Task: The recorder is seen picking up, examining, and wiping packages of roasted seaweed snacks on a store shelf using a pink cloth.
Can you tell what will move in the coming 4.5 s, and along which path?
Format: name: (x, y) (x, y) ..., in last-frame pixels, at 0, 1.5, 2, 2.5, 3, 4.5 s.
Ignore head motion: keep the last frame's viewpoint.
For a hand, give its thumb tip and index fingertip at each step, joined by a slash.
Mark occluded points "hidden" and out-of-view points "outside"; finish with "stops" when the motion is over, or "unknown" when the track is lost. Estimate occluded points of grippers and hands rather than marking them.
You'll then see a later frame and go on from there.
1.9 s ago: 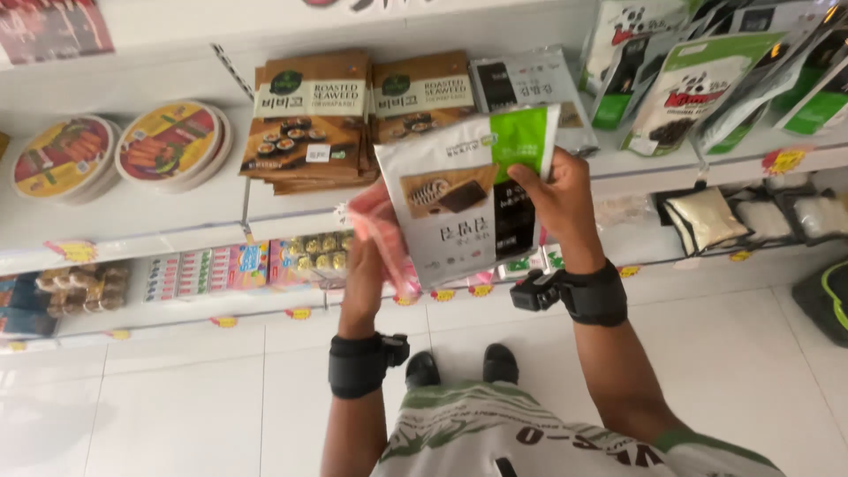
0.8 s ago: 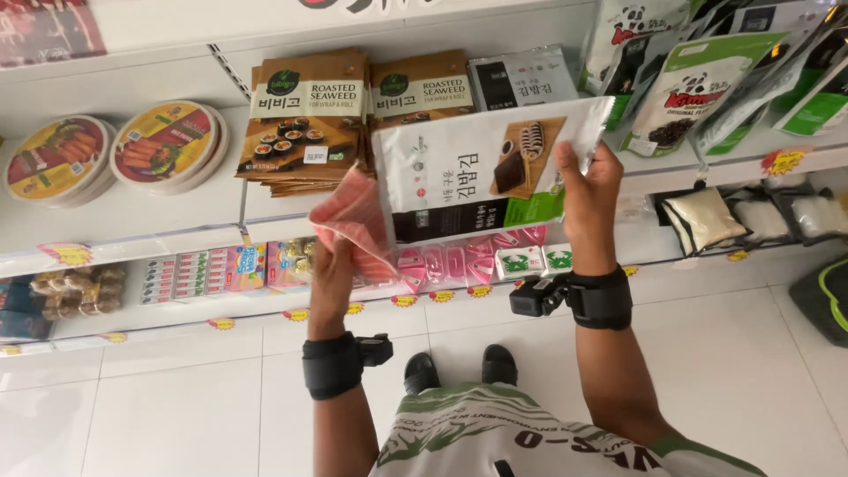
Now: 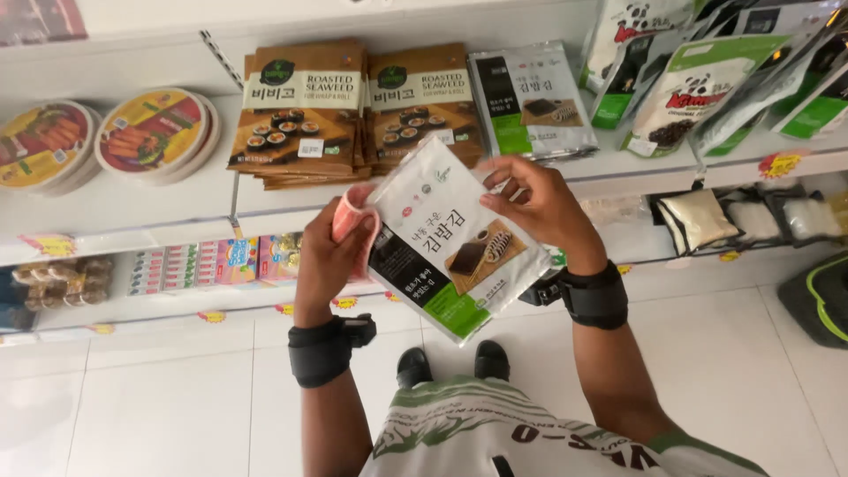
pink striped cloth: (355, 225) (435, 253) (453, 273) (449, 244) (436, 243) (493, 226)
silver and green seaweed packet: (450, 241) (442, 178) (465, 169) (461, 158) (474, 145) (565, 101)
left hand: (371, 218)/(369, 194) (412, 239)/(415, 227) (430, 258)/(434, 243) (422, 228)/(431, 228) (410, 231)/(412, 218) (478, 211)/(482, 203)
right hand: (484, 195)/(483, 179) (510, 188)/(500, 173) (514, 191)/(510, 172) (531, 217)/(527, 190) (545, 194)/(546, 168) (554, 194)/(564, 158)

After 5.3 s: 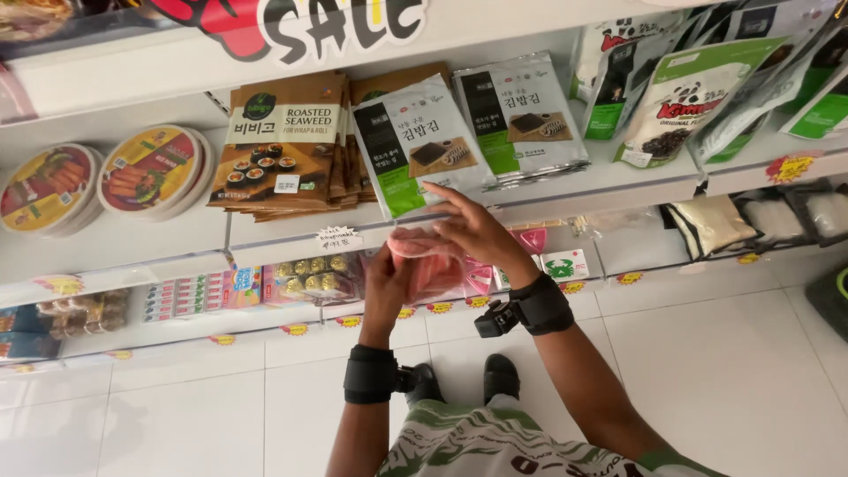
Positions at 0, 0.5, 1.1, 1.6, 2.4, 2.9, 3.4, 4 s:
pink striped cloth: (427, 265) (456, 250) (452, 260) (449, 272) (441, 263) (447, 266) (447, 277) (457, 268)
silver and green seaweed packet: (421, 146) (399, 126) stops
silver and green seaweed packet: (521, 115) (521, 115) (521, 115) (495, 128) (511, 120) (511, 120) (520, 126) (545, 173)
left hand: (412, 253)/(416, 242) (435, 232)/(443, 222) (437, 239)/(440, 228) (431, 257)/(440, 254) (419, 256)/(430, 239) (423, 261)/(434, 242) (424, 267)/(438, 254) (408, 249)/(433, 226)
right hand: (438, 226)/(429, 185) (510, 202)/(514, 150) (505, 201)/(512, 152) (510, 201)/(506, 183) (494, 202)/(497, 168) (532, 177)/(548, 146) (546, 172)/(561, 161) (612, 206)/(631, 197)

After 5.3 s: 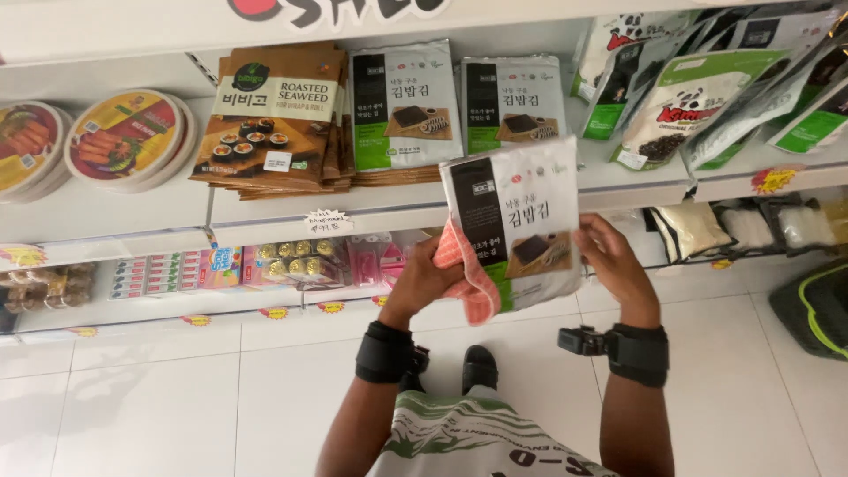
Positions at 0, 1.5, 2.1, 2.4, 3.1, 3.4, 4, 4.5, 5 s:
pink striped cloth: (462, 272) (423, 275) (406, 275) (371, 259) (396, 267) (354, 241) (396, 283) (367, 267) (404, 255)
silver and green seaweed packet: (514, 225) (453, 276) (460, 251) (467, 235) (449, 264) (464, 213) (446, 267) (464, 240) (504, 165)
left hand: (473, 267)/(470, 247) (431, 267)/(420, 239) (415, 273)/(405, 243) (381, 262)/(374, 240) (403, 265)/(393, 243) (356, 248)/(346, 233) (402, 273)/(391, 244) (364, 268)/(356, 252) (360, 245)/(385, 226)
right hand: (575, 235)/(573, 223) (484, 237)/(488, 228) (486, 235)/(496, 207) (509, 214)/(518, 202) (457, 245)/(462, 228) (514, 196)/(513, 194) (470, 253)/(472, 210) (503, 222)/(506, 201) (559, 168)/(563, 157)

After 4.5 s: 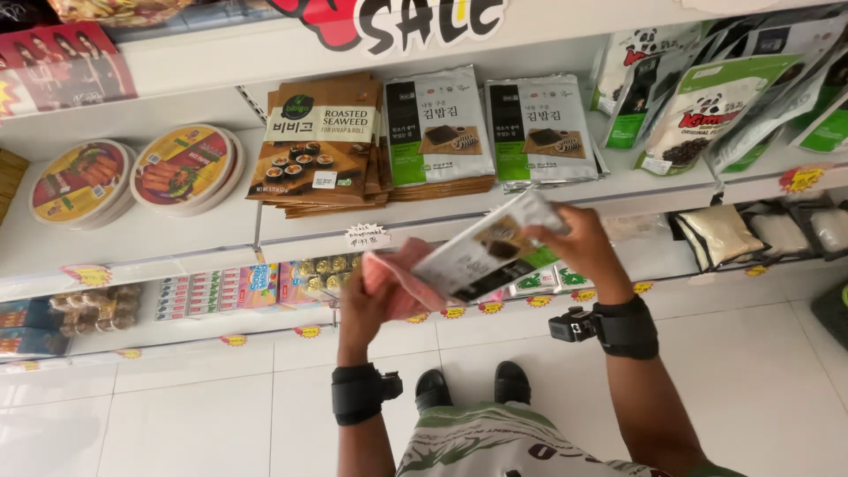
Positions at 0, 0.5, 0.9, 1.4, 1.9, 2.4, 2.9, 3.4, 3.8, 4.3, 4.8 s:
pink striped cloth: (399, 280) (434, 266) (430, 285) (381, 290) (431, 286) (458, 239) (520, 247) (512, 225) (511, 228) (515, 224) (524, 211)
silver and green seaweed packet: (490, 249) (524, 179) (480, 207) (459, 261) (483, 208) (536, 180) (579, 145) (575, 121) (566, 126) (565, 127) (568, 116)
left hand: (396, 280)/(388, 266) (392, 259)/(414, 240) (401, 258)/(414, 237) (378, 266)/(389, 256) (443, 277)/(439, 268) (463, 224)/(456, 224) (527, 236)/(505, 189) (521, 229)/(509, 190) (518, 226)/(505, 192) (517, 222)/(498, 191) (532, 220)/(523, 174)
right hand: (528, 230)/(529, 211) (578, 177)/(580, 167) (537, 212)/(539, 193) (511, 256)/(505, 250) (539, 224)/(536, 211) (583, 232)/(580, 220) (588, 195)/(583, 176) (580, 188)/(589, 158) (577, 191)/(582, 167) (576, 186)/(583, 163) (582, 179)/(583, 166)

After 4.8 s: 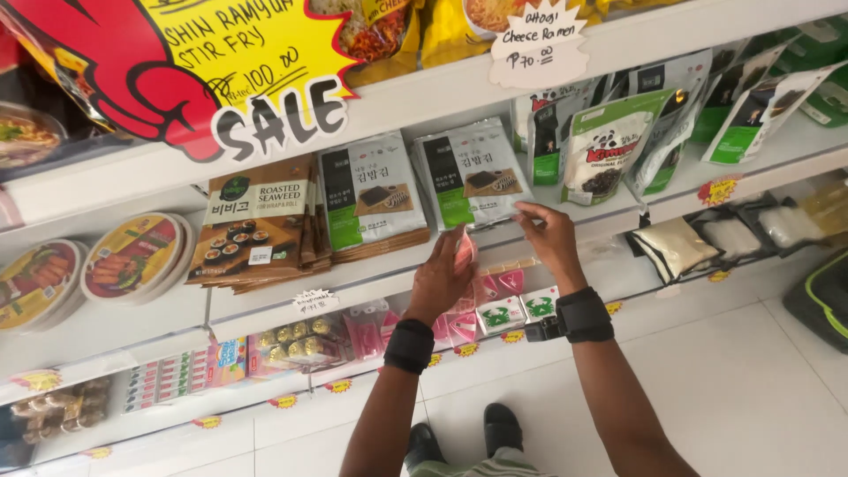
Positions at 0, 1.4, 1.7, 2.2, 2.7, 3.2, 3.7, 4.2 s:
pink striped cloth: (464, 258) (468, 284) (437, 284) (405, 290) (347, 319) (380, 313) (413, 340) (409, 311)
silver and green seaweed packet: (372, 189) (372, 189) (372, 189) (385, 207) (419, 232) (399, 263) (423, 259) (434, 234)
left hand: (474, 266)/(457, 224) (470, 272)/(452, 239) (433, 277)/(419, 251) (399, 284)/(386, 257) (314, 330)/(314, 302) (367, 308)/(338, 284) (408, 322)/(373, 292) (406, 294)/(389, 281)
right hand: (517, 220)/(517, 207) (516, 228)/(519, 196) (514, 232)/(523, 196) (459, 243)/(457, 224) (455, 270)/(454, 231) (450, 293)/(437, 252) (474, 285)/(467, 249) (492, 281)/(494, 247)

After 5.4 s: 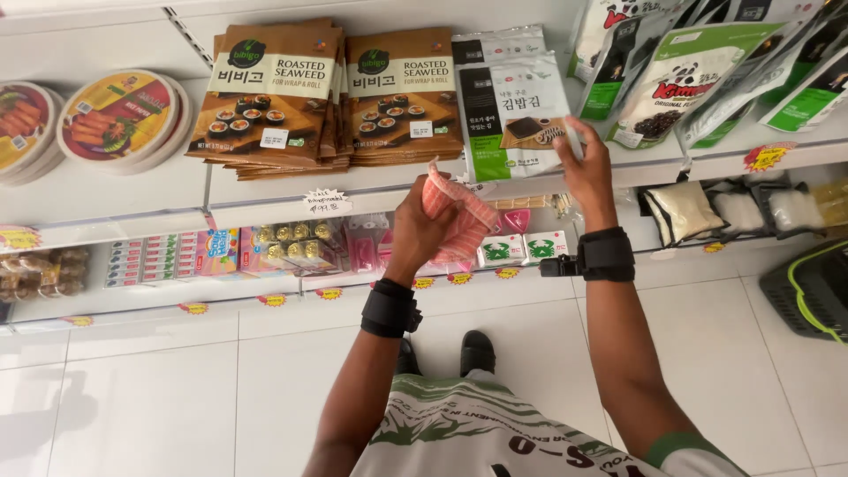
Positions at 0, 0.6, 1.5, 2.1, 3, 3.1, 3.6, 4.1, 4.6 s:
pink striped cloth: (460, 216) (483, 217) (456, 219) (298, 194) (246, 202) (254, 199) (267, 211) (336, 207) (425, 215)
silver and green seaweed packet: (518, 117) (523, 103) (523, 84) stops
brown Bibigo roasted seaweed packet: (264, 93) (264, 93) (264, 93) (264, 93) (235, 97) (236, 91) (260, 91) (340, 83) (438, 100)
left hand: (460, 204)/(445, 178) (485, 205)/(470, 170) (457, 212)/(444, 173) (294, 185)/(243, 153) (201, 162)/(179, 130) (201, 162)/(184, 135) (217, 168)/(206, 142) (303, 165)/(282, 132) (418, 180)/(390, 141)
right hand: (552, 142)/(568, 123) (550, 163)/(567, 107) (546, 135)/(577, 106) (490, 146)/(498, 126) (328, 150)/(334, 118) (326, 153)/(332, 121) (332, 156)/(339, 123) (408, 134)/(415, 110) (470, 153)/(496, 108)

